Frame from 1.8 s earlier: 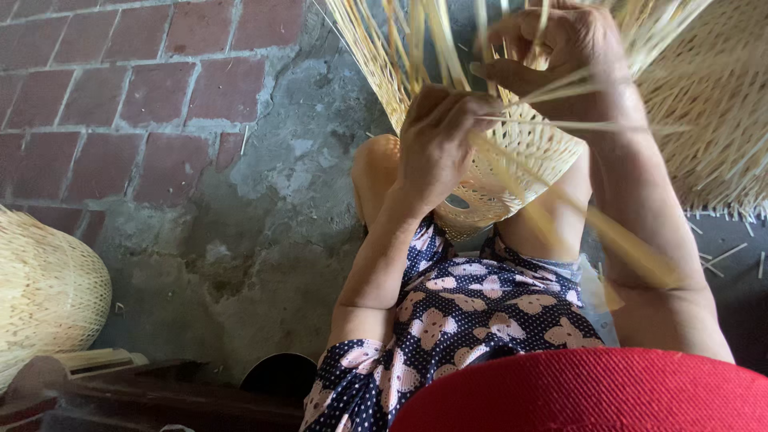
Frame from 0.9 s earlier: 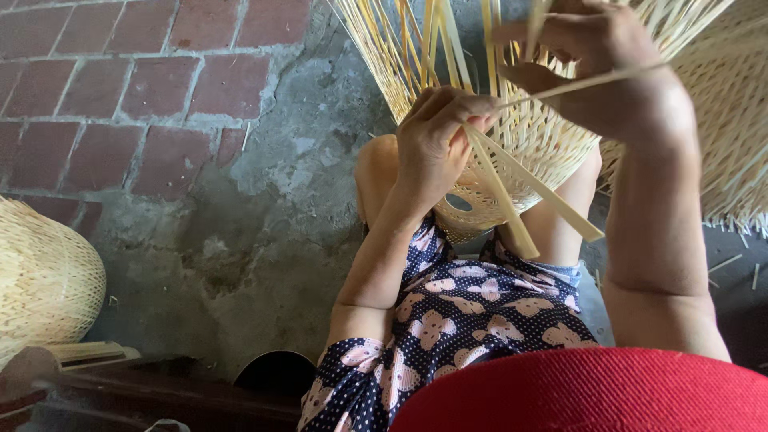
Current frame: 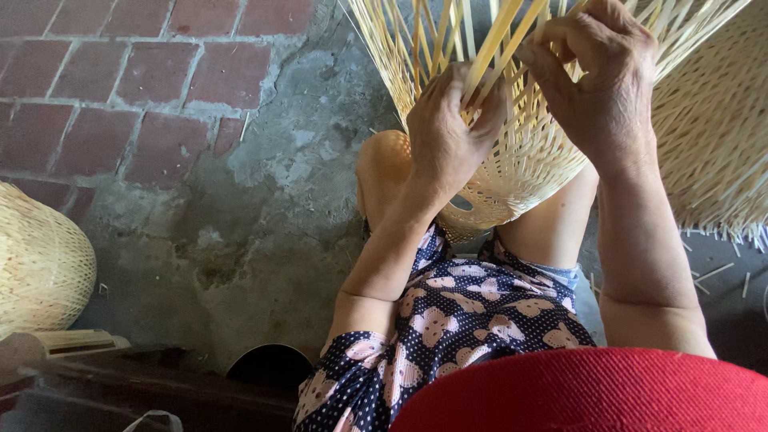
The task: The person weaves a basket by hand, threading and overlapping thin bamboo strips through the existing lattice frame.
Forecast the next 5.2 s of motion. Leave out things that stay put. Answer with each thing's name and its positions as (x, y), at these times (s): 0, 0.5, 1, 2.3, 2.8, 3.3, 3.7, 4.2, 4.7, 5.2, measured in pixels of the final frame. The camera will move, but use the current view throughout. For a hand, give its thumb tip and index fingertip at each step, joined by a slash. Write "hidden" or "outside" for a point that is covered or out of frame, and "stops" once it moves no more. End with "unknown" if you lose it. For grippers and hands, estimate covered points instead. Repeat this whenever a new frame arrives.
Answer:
partly woven bamboo basket with long loose strips: (518, 134) (501, 126) (508, 132) (513, 138) (519, 130) (511, 138) (512, 134) (510, 129) (503, 133) (490, 127)
left hand: (500, 91)/(482, 68) (455, 65)/(438, 52) (472, 99)/(431, 48) (501, 111)/(492, 110) (491, 107)/(481, 87) (488, 113)/(481, 109) (487, 112)/(480, 101) (454, 95)/(466, 113) (484, 91)/(469, 79) (416, 67)/(385, 17)
right hand: (537, 52)/(542, 47) (553, 48)/(572, 55) (575, 55)/(589, 63) (489, 76)/(514, 50) (543, 40)/(564, 25) (522, 49)/(542, 18) (524, 49)/(544, 30) (483, 71)/(496, 47) (529, 56)/(527, 39) (536, 51)/(540, 53)

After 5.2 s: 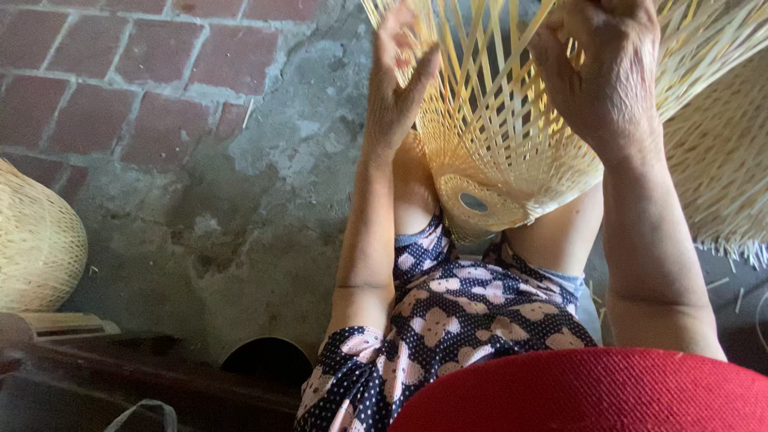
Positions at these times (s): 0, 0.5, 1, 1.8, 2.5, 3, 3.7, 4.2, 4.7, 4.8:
partly woven bamboo basket with long loose strips: (504, 126) (513, 122) (542, 137) (535, 132) (545, 134) (551, 135) (556, 139) (548, 134) (556, 130) (555, 127)
left hand: (433, 63)/(403, 11) (442, 81)/(416, 61) (518, 117)/(495, 102) (524, 99)/(509, 92) (531, 112)/(510, 60) (539, 112)/(520, 88) (545, 112)/(540, 84) (537, 97)/(528, 86) (538, 105)/(531, 96) (542, 105)/(534, 94)
right hand: (555, 51)/(559, 54) (634, 28)/(645, 44) (614, 41)/(618, 65) (617, 29)/(613, 48) (594, 30)/(596, 47) (595, 39)/(606, 44) (576, 53)/(579, 36) (605, 75)/(611, 59) (574, 46)/(594, 22) (564, 56)/(577, 33)

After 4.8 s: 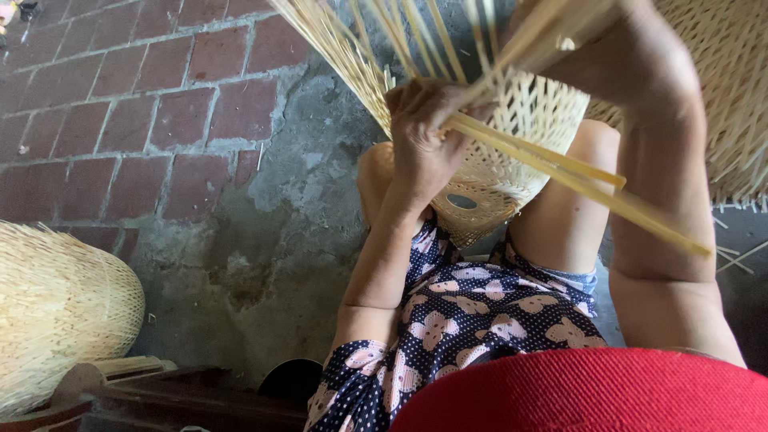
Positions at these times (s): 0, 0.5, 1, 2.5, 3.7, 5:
partly woven bamboo basket with long loose strips: (504, 126) (499, 130) (500, 123) (501, 135) (492, 132) (487, 129)
left hand: (493, 106)/(481, 97) (494, 109)/(487, 98) (479, 103)/(461, 91) (467, 109)/(463, 115) (458, 111)/(461, 104) (457, 114)/(454, 108)
right hand: (490, 62)/(498, 38) (483, 50)/(486, 27) (530, 53)/(527, 40) (469, 72)/(466, 38) (456, 59)/(485, 48) unknown

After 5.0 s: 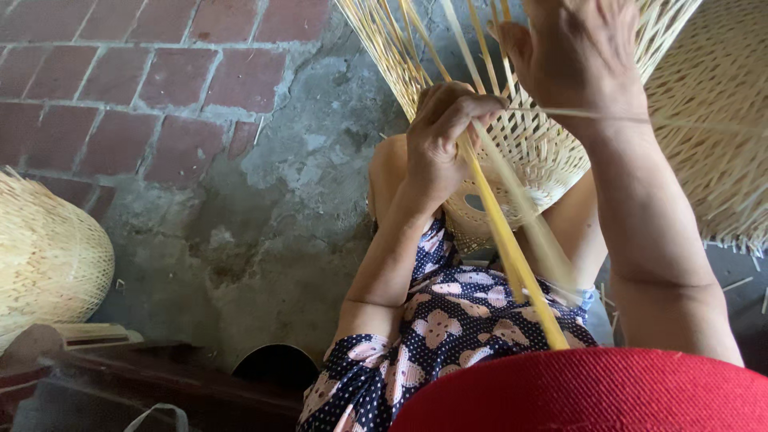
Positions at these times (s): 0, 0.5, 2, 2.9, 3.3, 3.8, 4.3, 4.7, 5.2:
partly woven bamboo basket with long loose strips: (522, 134) (518, 135) (540, 141) (532, 132) (542, 132) (543, 130) (547, 130) (545, 136) (540, 136)
left hand: (492, 116)/(493, 109) (492, 99)/(494, 102) (535, 131)/(527, 92) (515, 106)/(501, 103) (513, 120)/(509, 92) (524, 122)/(521, 72) (521, 116)/(530, 106) (520, 118)/(520, 103) (507, 116)/(516, 91)

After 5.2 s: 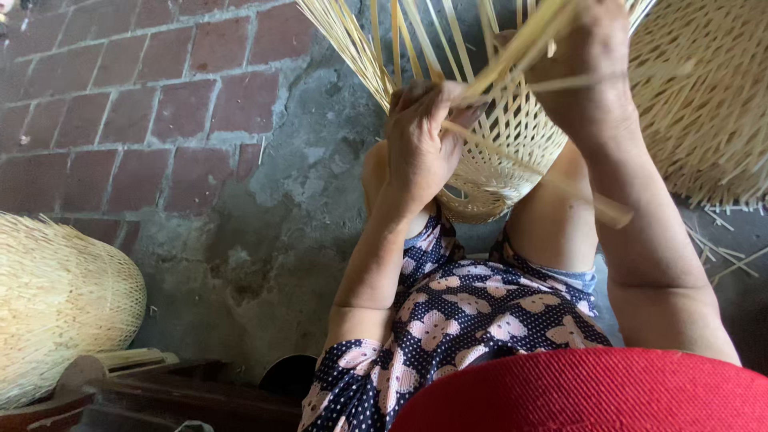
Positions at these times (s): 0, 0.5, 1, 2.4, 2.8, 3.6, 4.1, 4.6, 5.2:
partly woven bamboo basket with long loose strips: (504, 130) (505, 128) (497, 122) (491, 123) (491, 123) (484, 127) (479, 124) (493, 121) (499, 116)
left hand: (470, 113)/(471, 89) (480, 110)/(473, 97) (473, 114)/(463, 94) (470, 89)/(446, 69) (463, 101)/(447, 87) (462, 110)/(458, 109) (452, 97)/(443, 95) (474, 95)/(452, 85) (470, 104)/(451, 92)
right hand: (518, 27)/(528, 21) (495, 50)/(496, 33) (512, 33)/(524, 12) (488, 56)/(500, 44) (497, 39)/(512, 26) (457, 82)/(478, 57) (469, 78)/(471, 56) (518, 20)/(517, 6) (552, 31)/(550, 20)

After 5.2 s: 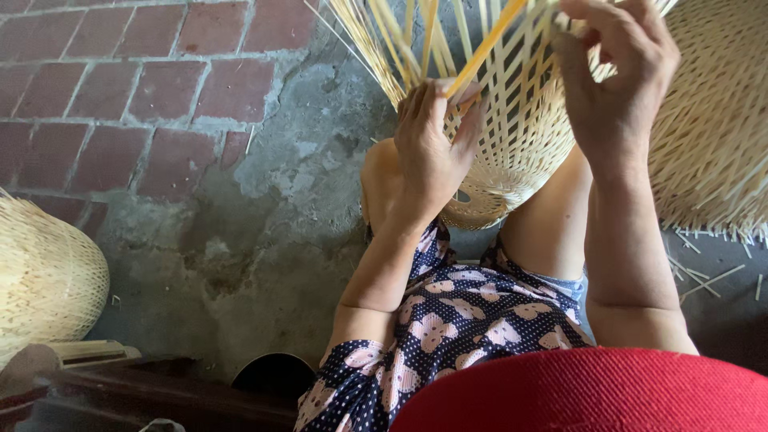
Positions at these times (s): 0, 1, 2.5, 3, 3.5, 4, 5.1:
partly woven bamboo basket with long loose strips: (510, 120) (516, 120) (483, 126) (491, 130) (494, 121) (509, 122) (506, 151)
left hand: (481, 106)/(465, 91) (518, 47)/outside (460, 107)/(435, 69) (475, 104)/(464, 95) (474, 96)/(461, 80) (533, 119)/(532, 113) (498, 122)/(504, 119)
right hand: (568, 40)/(568, 30) (549, 37)/(556, 28) (524, 35)/(525, 31) outside (518, 56)/(522, 41) (573, 4)/(573, 29) (483, 51)/(487, 16)

